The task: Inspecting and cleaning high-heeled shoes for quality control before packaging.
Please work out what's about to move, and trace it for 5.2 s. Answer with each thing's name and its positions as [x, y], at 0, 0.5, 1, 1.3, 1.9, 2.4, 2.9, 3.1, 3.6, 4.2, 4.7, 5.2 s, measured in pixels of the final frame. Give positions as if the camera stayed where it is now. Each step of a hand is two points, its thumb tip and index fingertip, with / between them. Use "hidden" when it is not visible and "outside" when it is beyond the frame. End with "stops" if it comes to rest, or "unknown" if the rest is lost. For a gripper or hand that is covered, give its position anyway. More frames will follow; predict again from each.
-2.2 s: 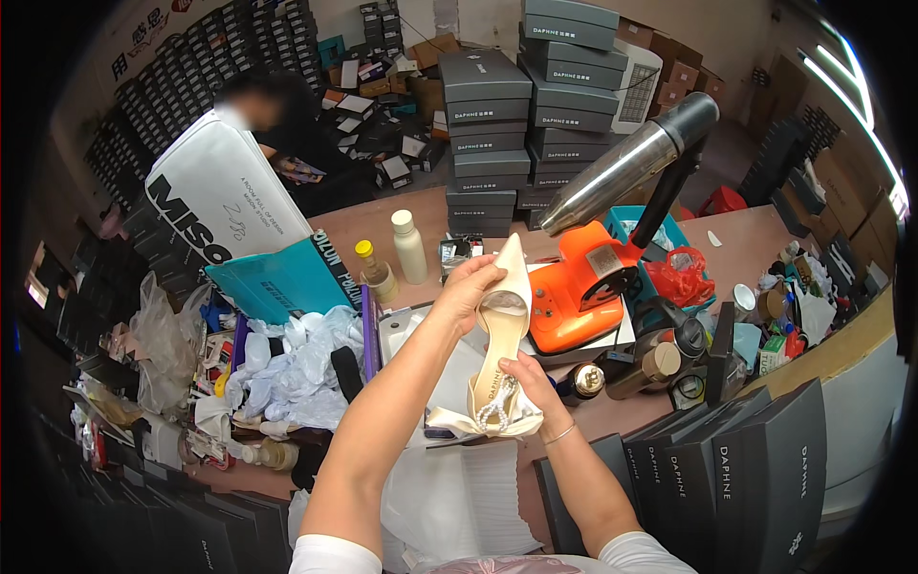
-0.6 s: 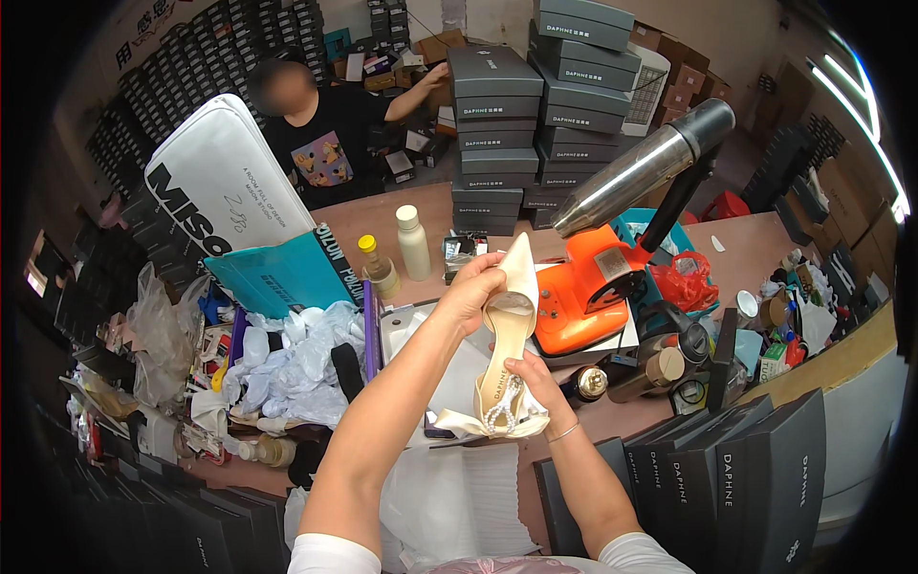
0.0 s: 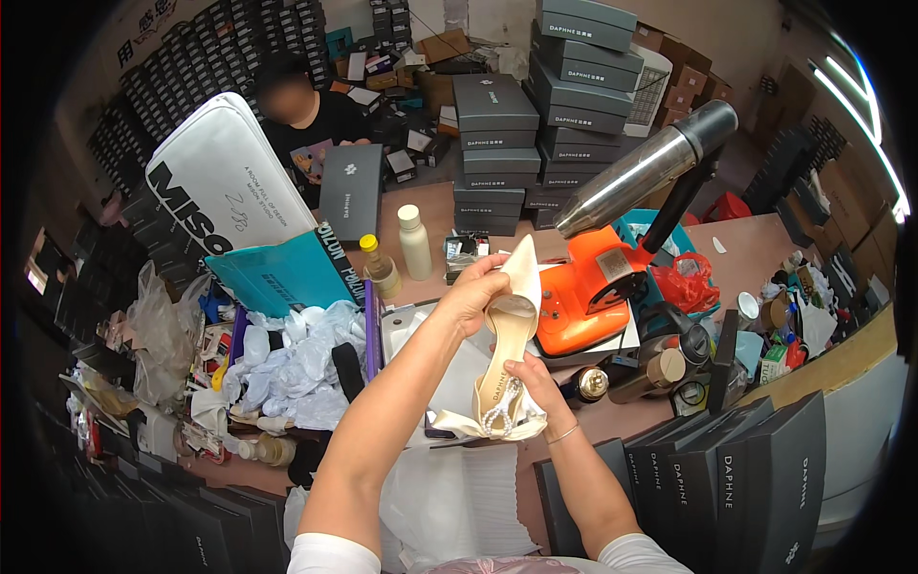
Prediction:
left hand: [509, 280]/[510, 258] [507, 281]/[509, 260] [503, 283]/[510, 261] [506, 275]/[510, 259] [505, 282]/[511, 261] [507, 289]/[508, 264] [505, 315]/[497, 291] [501, 321]/[501, 312] [499, 309]/[501, 305] [501, 301]/[504, 296] [509, 309]/[505, 294] [508, 305]/[498, 288]
right hand: [505, 362]/[493, 349] [505, 364]/[493, 351] [515, 361]/[497, 350] [516, 362]/[496, 352] [510, 364]/[497, 351] [506, 366]/[497, 356] [517, 361]/[501, 352] [512, 364]/[496, 360] [524, 360]/[510, 358] [533, 350]/[517, 347] [547, 327]/[558, 308] [547, 327]/[557, 308]

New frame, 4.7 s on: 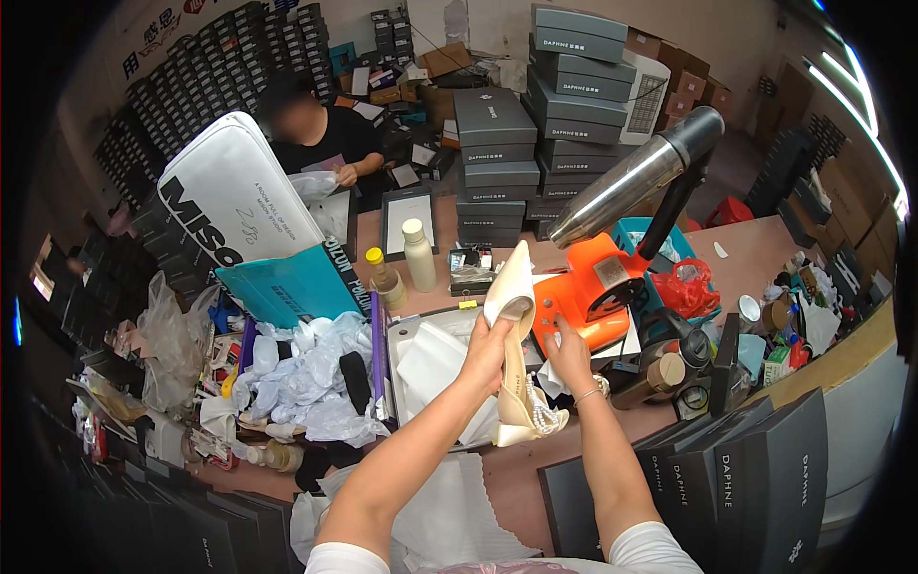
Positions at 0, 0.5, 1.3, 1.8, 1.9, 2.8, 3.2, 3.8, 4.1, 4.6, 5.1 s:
cream satin high-heeled shoe: [512, 344] [509, 337] [508, 337] [487, 408] [463, 448] outside outside outside outside outside outside
small white wiping cloth: [549, 377] [552, 376] [552, 377] [553, 375] [557, 375] outside outside outside outside outside outside
left hand: [508, 317]/[505, 303] [508, 314]/[499, 298] [508, 316]/[490, 296] [486, 389]/[495, 373] [459, 432]/[472, 410] outside outside outside outside outside outside
right hand: [548, 335]/[559, 316] [548, 335]/[557, 316] [549, 336]/[556, 316] [546, 337]/[554, 316] [542, 336]/[554, 311] outside outside outside outside outside outside

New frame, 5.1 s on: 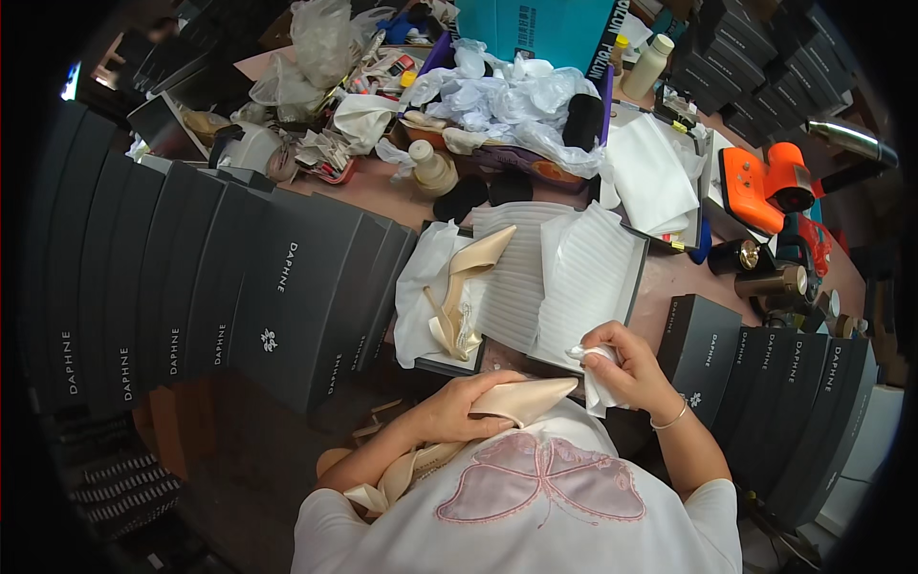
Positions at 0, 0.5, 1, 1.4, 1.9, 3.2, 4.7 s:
cream satin high-heeled shoe: [485, 419] [431, 358] [397, 290] [419, 298] [431, 306] [518, 434] [524, 430]
small white wiping cloth: [595, 379] [460, 191] [438, 169] [496, 147] [461, 176] [583, 429] [649, 380]
small clear plastic bottle: [429, 162] [429, 162] [425, 164] [452, 139] [427, 159] stops
left hand: [507, 427]/[523, 377] [449, 353]/[444, 299] [415, 290]/[385, 234] [431, 290]/[393, 252] [428, 296]/[409, 262] [541, 451]/[568, 405] [544, 449]/[568, 403]
right hand: [587, 358]/[584, 347] [451, 174]/[447, 162] [433, 165]/[430, 145] [489, 131]/[506, 119] [450, 155]/[452, 145] [588, 447]/[571, 435] [591, 436]/[586, 427]

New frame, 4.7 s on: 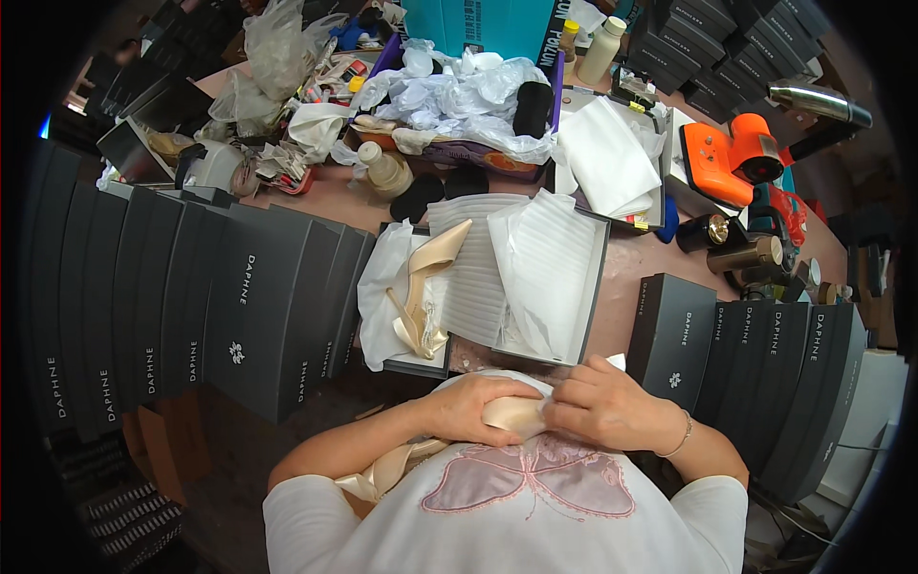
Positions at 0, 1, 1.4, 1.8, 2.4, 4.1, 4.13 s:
cream satin high-heeled shoe: [491, 423] [470, 373] [474, 372] [474, 368] [439, 355] [430, 350] [427, 346]
small white wiping cloth: [614, 364] [505, 336] [506, 352] [508, 346] [522, 305] [513, 276] [504, 261]
left hand: [512, 442]/[534, 394] [489, 363]/[488, 315] [493, 369]/[491, 316] [491, 365]/[489, 314] [472, 354]/[465, 292] [434, 336]/[432, 307] [424, 326]/[422, 301]
right hand: [557, 426]/[551, 417] [514, 360]/[507, 341] [516, 368]/[508, 352] [519, 361]/[515, 342] [534, 327]/[530, 307] [496, 253]/[494, 238] [483, 232]/[483, 218]

